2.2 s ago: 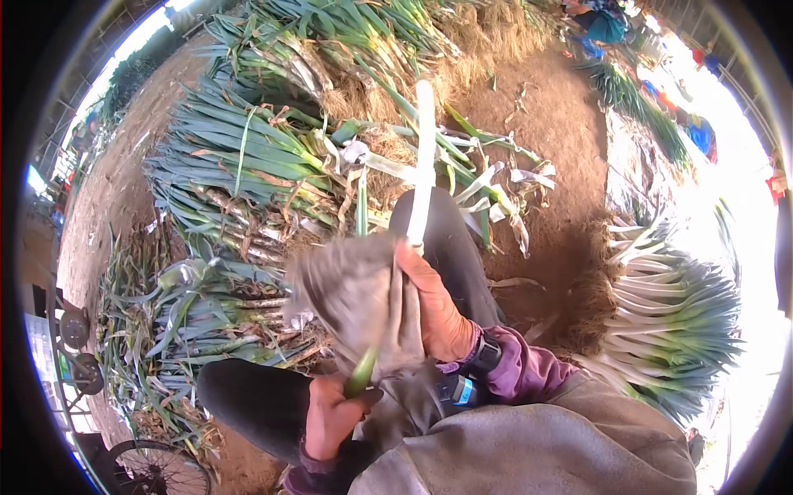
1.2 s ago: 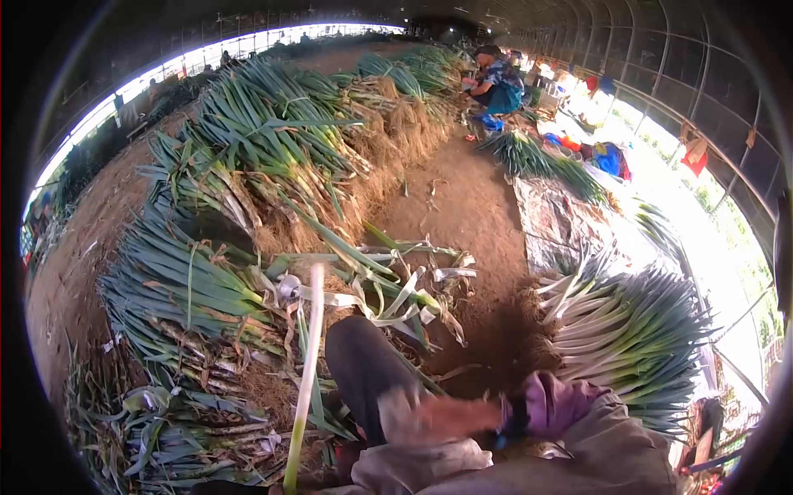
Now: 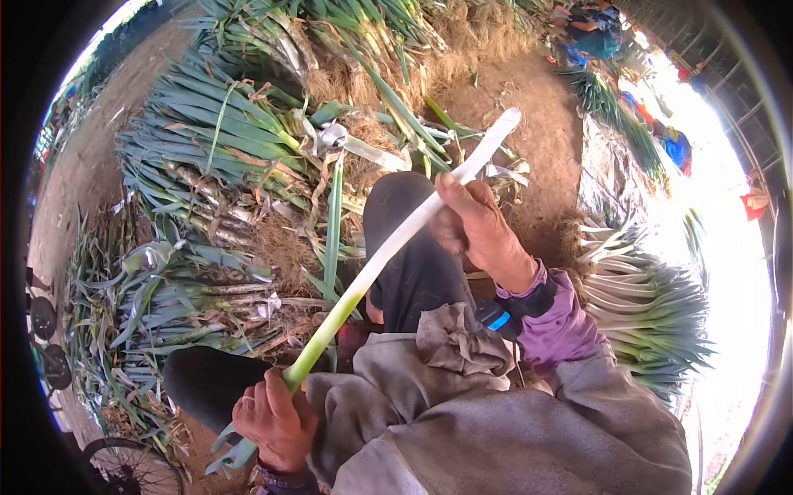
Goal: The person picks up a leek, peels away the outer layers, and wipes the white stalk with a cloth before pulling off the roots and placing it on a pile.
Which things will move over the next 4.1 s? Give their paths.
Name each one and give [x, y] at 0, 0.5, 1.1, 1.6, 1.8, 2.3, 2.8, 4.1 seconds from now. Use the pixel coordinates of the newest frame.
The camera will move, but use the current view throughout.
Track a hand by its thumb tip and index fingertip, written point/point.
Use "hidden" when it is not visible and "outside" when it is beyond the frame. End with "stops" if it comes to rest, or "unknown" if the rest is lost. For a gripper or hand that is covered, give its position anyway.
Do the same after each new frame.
peeled white leek: [368, 277] [382, 265] [387, 267] [386, 268] [386, 268] [357, 258] [358, 268] [310, 336]
left hand: [291, 388]/[273, 369] [295, 394]/[280, 381] [293, 393]/[269, 374] [297, 396]/[266, 375] [299, 392]/[269, 373] [274, 378]/[256, 359] [286, 390]/[277, 375] [245, 393]/[207, 379]
right hand: [450, 174]/[452, 224] [447, 200]/[444, 235] [458, 212]/[450, 230] [453, 213]/[444, 224] [453, 211]/[447, 219] [479, 204]/[471, 216] [499, 145]/[499, 152] [512, 219]/[503, 203]

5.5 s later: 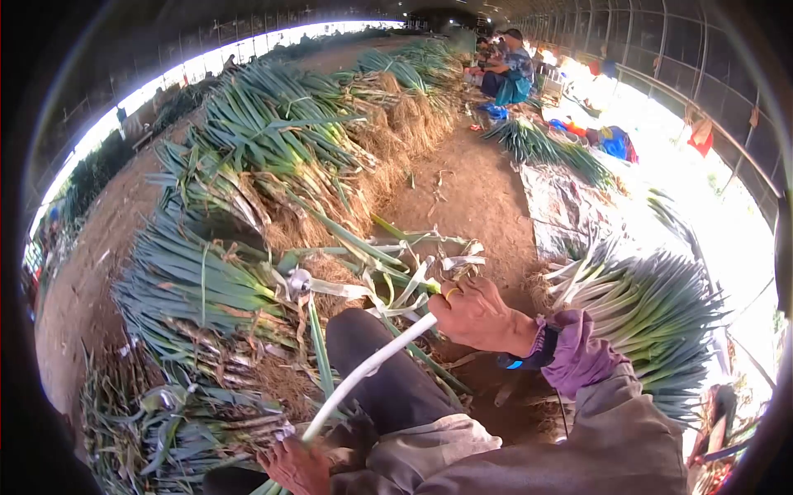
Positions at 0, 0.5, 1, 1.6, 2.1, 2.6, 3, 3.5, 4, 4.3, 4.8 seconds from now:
peeled white leek: [341, 392] [421, 288] [473, 215] [684, 312] [659, 351] [630, 388] hidden hidden hidden hidden hidden
grey-brown cloth: [461, 436] [461, 436] [461, 436] [461, 436] [461, 436] [461, 436] [330, 418] [358, 442] [286, 298] [251, 223] hidden

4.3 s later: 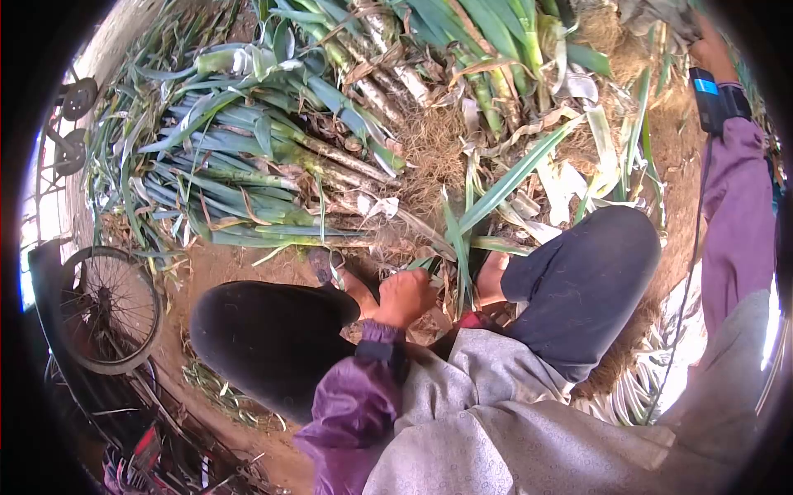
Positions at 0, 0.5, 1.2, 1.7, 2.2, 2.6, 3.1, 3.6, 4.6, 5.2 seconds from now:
bunch of unpeeled leeks: [260, 186] [260, 186] [260, 186] [260, 186] [260, 159] [227, 144] outside outside outside outside
left hand: [432, 286]/[418, 287] [341, 238]/[343, 241] [327, 224]/[333, 215] [226, 164]/[200, 166] [196, 164]/[199, 176] [100, 147]/[106, 153] unknown
right hand: [677, 13]/[677, 6] [629, 57]/[631, 55] [432, 194]/[432, 177] [400, 216]/[397, 194] [390, 206]/[424, 187] [414, 204]/[415, 204] [400, 201]/[380, 208] [547, 100]/[555, 77] [493, 80]/[507, 67] [451, 218]/[457, 217]

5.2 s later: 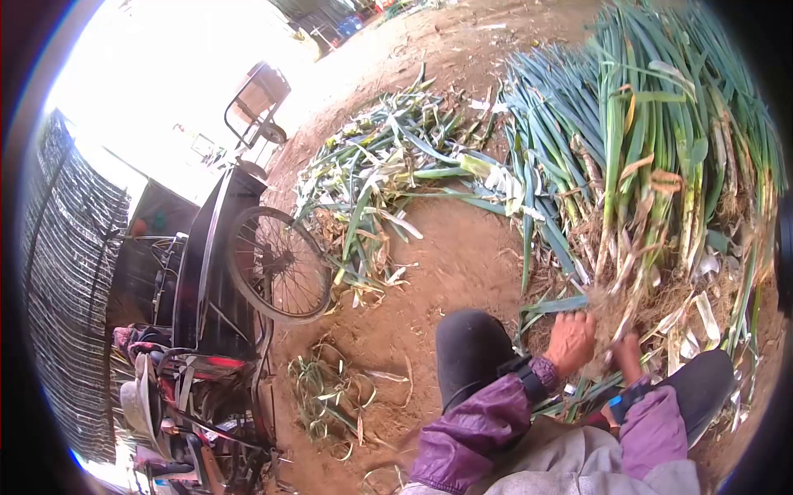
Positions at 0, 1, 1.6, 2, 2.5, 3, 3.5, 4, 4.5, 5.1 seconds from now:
thick leek with roots: [650, 254] [636, 304] [583, 359] [436, 298] hidden [715, 279] [664, 385] [665, 314] [653, 325] [531, 300]
green outer leek leaf: hidden hidden hidden hidden hidden hidden hidden [566, 421] [557, 441] [676, 417]
left hand: [586, 341]/[587, 320] [579, 404]/[575, 398] [456, 420]/[460, 404] [442, 423]/[434, 398] [447, 431]/[435, 402] [379, 494]/[338, 491] [549, 439]/[544, 395] [579, 408]/[583, 377] [566, 380]/[570, 360] [492, 349]/[483, 339]
right hand: [610, 344]/[613, 347] [615, 368]/[629, 338] [570, 377]/[571, 360] [424, 312]/[466, 314] unknown

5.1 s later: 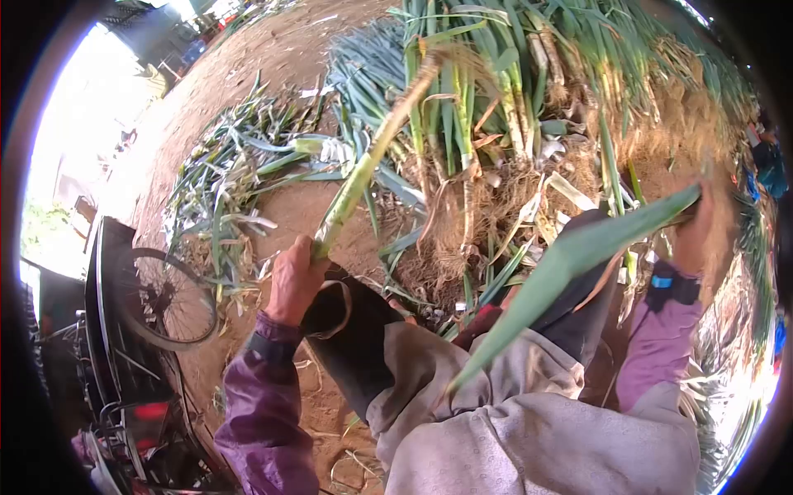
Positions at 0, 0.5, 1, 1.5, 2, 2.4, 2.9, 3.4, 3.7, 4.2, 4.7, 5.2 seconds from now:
thick leek with roots: [344, 204] [343, 235] [377, 253] [378, 260] [350, 253] [424, 267] [393, 322] [387, 270] [396, 252] [383, 251] [383, 264] [387, 261]
leek leaf with dry brown tip: hidden [369, 273] [403, 277] [414, 271] [540, 214] [655, 156] hidden hidden hidden hidden hidden hidden
left hand: [328, 260]/[317, 254] [332, 274]/[350, 261] [364, 301]/[382, 270] [374, 296]/[389, 278] [349, 272]/[347, 277] [394, 323]/[387, 318] [360, 404]/[364, 385] [391, 334]/[397, 308] [394, 335]/[370, 283] [391, 320]/[393, 299] [388, 336]/[395, 279] [384, 320]/[374, 271]
right hand: [688, 191]/[679, 173] [446, 225]/[461, 220] [397, 254]/[386, 259] [406, 256]/[397, 257] [536, 196]/[545, 229] [659, 89]/[646, 90] [590, 105]/[604, 107] [402, 240]/[390, 252] [406, 220]/[397, 231] [398, 264]/[398, 266] [379, 314]/[379, 283] [381, 306]/[387, 291]

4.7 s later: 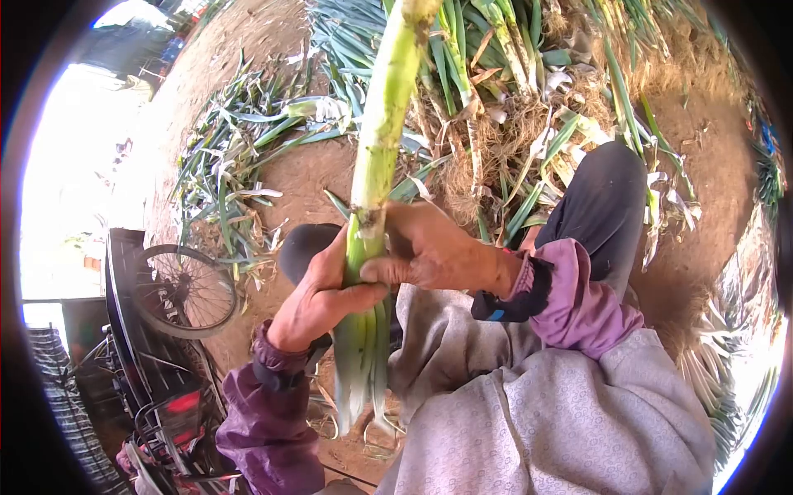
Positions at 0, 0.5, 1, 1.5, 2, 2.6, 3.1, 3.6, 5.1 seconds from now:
thick leek with roots: [368, 217] [374, 213] [365, 240] [299, 257] [331, 258] [378, 296] [351, 339] [338, 248] [345, 234]
long blue-green leek leaf: hidden [401, 326] [468, 269] [497, 194] [492, 160] hidden hidden hidden hidden
left hand: [382, 298]/[387, 231] [378, 279]/[364, 226] [362, 293]/[361, 263] [314, 285]/[322, 270] [352, 322]/[365, 298] [387, 371]/[396, 351] [346, 407]/[350, 391] [329, 306]/[324, 296] [317, 254]/[305, 239]
right hand: [367, 275]/[367, 239] [371, 264]/[379, 246] [456, 164]/[462, 159] [468, 111]/[490, 99] [352, 221]/[367, 245] [408, 150]/[395, 146] [548, 22]/[544, 15] [455, 180]/[443, 165] [422, 233]/[425, 227]

